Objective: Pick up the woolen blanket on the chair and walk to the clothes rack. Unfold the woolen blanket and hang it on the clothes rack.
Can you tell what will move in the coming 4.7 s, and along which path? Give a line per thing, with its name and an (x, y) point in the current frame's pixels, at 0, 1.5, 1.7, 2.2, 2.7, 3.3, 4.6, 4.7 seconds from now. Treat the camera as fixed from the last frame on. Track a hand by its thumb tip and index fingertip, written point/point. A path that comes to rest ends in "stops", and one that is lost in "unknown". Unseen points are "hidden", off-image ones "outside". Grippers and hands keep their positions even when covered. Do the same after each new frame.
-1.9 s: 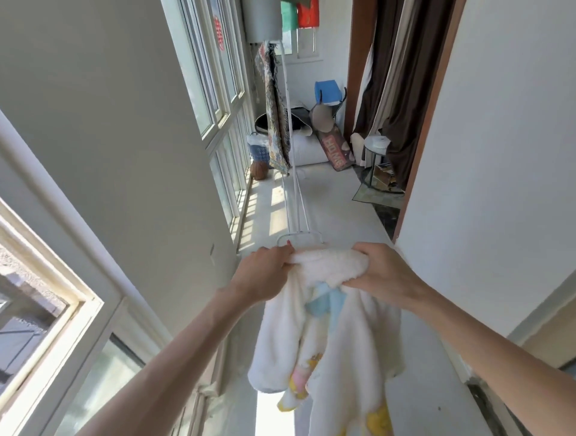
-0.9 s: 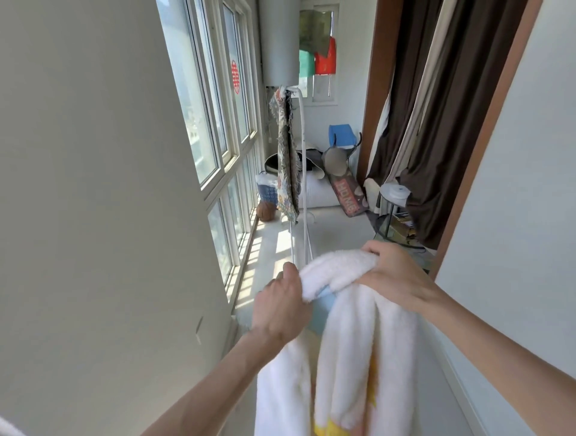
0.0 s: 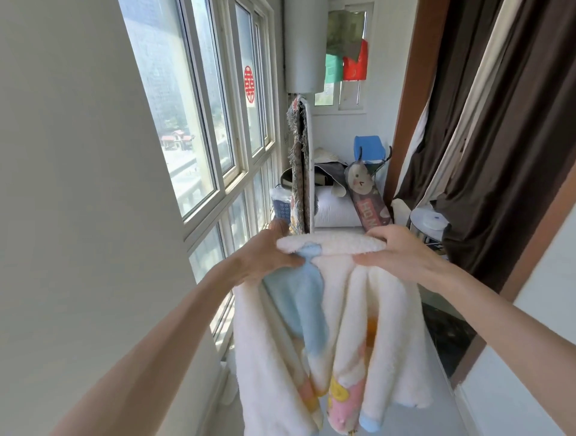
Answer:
cream cartoon-print woolen blanket: (328, 328) (318, 146) (321, 136) (307, 160) (301, 150) (310, 151) (302, 151) (303, 150)
left hand: (303, 262)/(292, 254) (292, 92)/(297, 88) (291, 71)/(298, 68) (301, 116)/(305, 128) (291, 103)/(291, 102) (298, 110)/(301, 111) (307, 105)/(304, 100) (308, 103)/(305, 99)
right hand: (352, 256)/(356, 247) (333, 101)/(342, 95) (335, 83)/(340, 77) (319, 124)/(317, 123) (322, 102)/(319, 103) (311, 107)/(311, 110) (333, 108)/(330, 106) (335, 108)/(332, 105)

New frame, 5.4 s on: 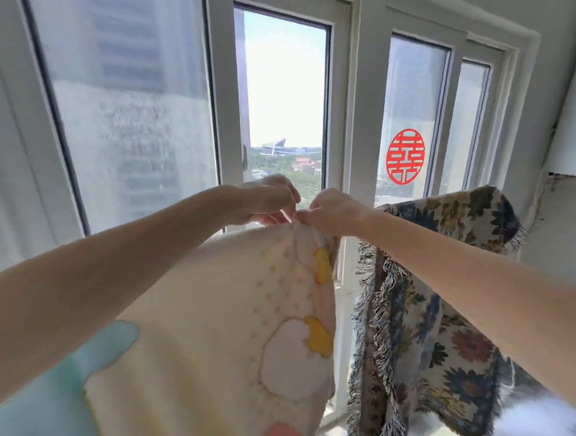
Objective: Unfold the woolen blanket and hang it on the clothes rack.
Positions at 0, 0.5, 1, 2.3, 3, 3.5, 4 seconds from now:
cream cartoon-print woolen blanket: (212, 337) (257, 375) (286, 327) (440, 282) (433, 259) (422, 260) (452, 242)
left hand: (290, 214)/(297, 207) (311, 215)/(297, 232) (358, 222)/(344, 224) (438, 179)/(446, 192) (433, 201)/(436, 201) (431, 208)/(442, 206) (421, 210)/(429, 211)
right hand: (291, 212)/(313, 225) (328, 196)/(339, 203) (328, 186)/(340, 192) (385, 177)/(397, 182) (384, 191)/(397, 195) (365, 202)/(374, 204) (415, 197)/(423, 196)

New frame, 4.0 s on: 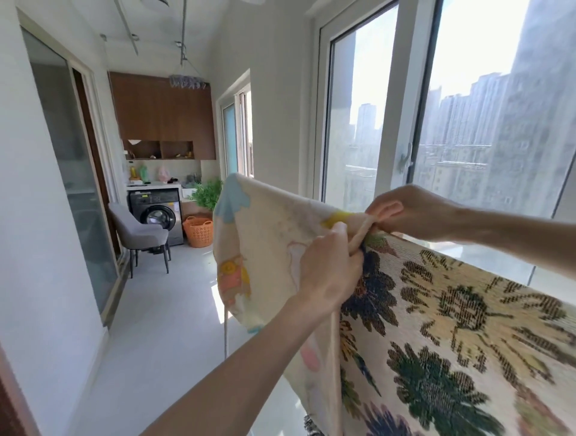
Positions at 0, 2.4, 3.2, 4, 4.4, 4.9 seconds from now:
cream cartoon-print woolen blanket: (284, 270) (291, 284) (247, 271) (244, 230) (237, 218) (226, 215)
left hand: (355, 245)/(352, 249) (410, 315)/(409, 310) (231, 235)/(236, 225) (199, 196)/(203, 185) (210, 182)/(207, 186) (228, 182)/(231, 194)
right hand: (371, 228)/(363, 224) (394, 225)/(413, 238) (251, 194)/(261, 197) (208, 173)/(218, 177) (222, 173)/(224, 176) (224, 167)/(233, 179)

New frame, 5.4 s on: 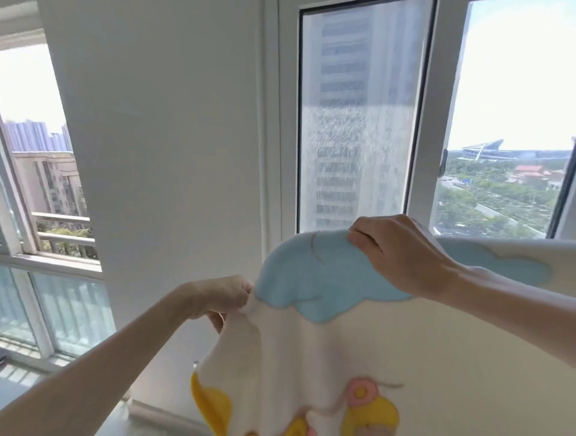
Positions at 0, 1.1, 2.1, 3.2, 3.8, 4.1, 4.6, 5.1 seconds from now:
cream cartoon-print woolen blanket: (414, 342) (530, 387) outside outside outside outside outside (468, 386)
left hand: (248, 313)/(258, 326) outside outside outside outside outside (508, 320)/(472, 273) (273, 315)/(229, 327)
right hand: (352, 228)/(365, 244) outside outside outside outside outside outside (359, 273)/(360, 239)

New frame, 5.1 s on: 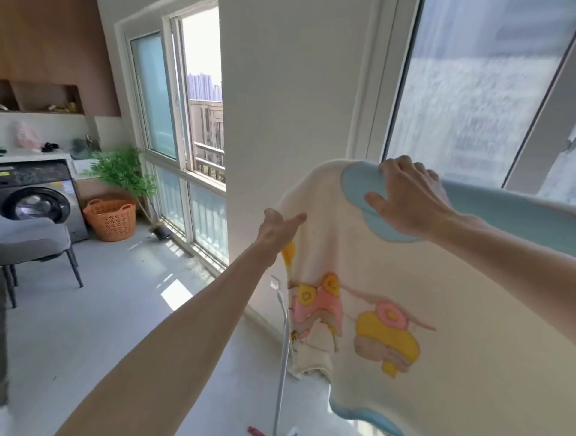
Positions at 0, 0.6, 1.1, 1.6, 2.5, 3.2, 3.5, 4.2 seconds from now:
cream cartoon-print woolen blanket: (436, 306) (381, 259) (338, 256) (309, 234) (319, 245) (328, 248) (306, 231) (338, 240)
left hand: (305, 213)/(280, 217) (290, 184)/(291, 186) (291, 175)/(301, 189) (281, 145)/(288, 145) (295, 228)/(292, 232) (282, 209)/(280, 214) (280, 182)/(299, 187) (285, 149)/(286, 155)
right hand: (368, 193)/(382, 172) (309, 178)/(325, 172) (290, 176)/(314, 178) (296, 167)/(321, 166) (304, 175)/(311, 173) (286, 243)/(286, 238) (280, 216)/(287, 200) (293, 219)/(291, 211)

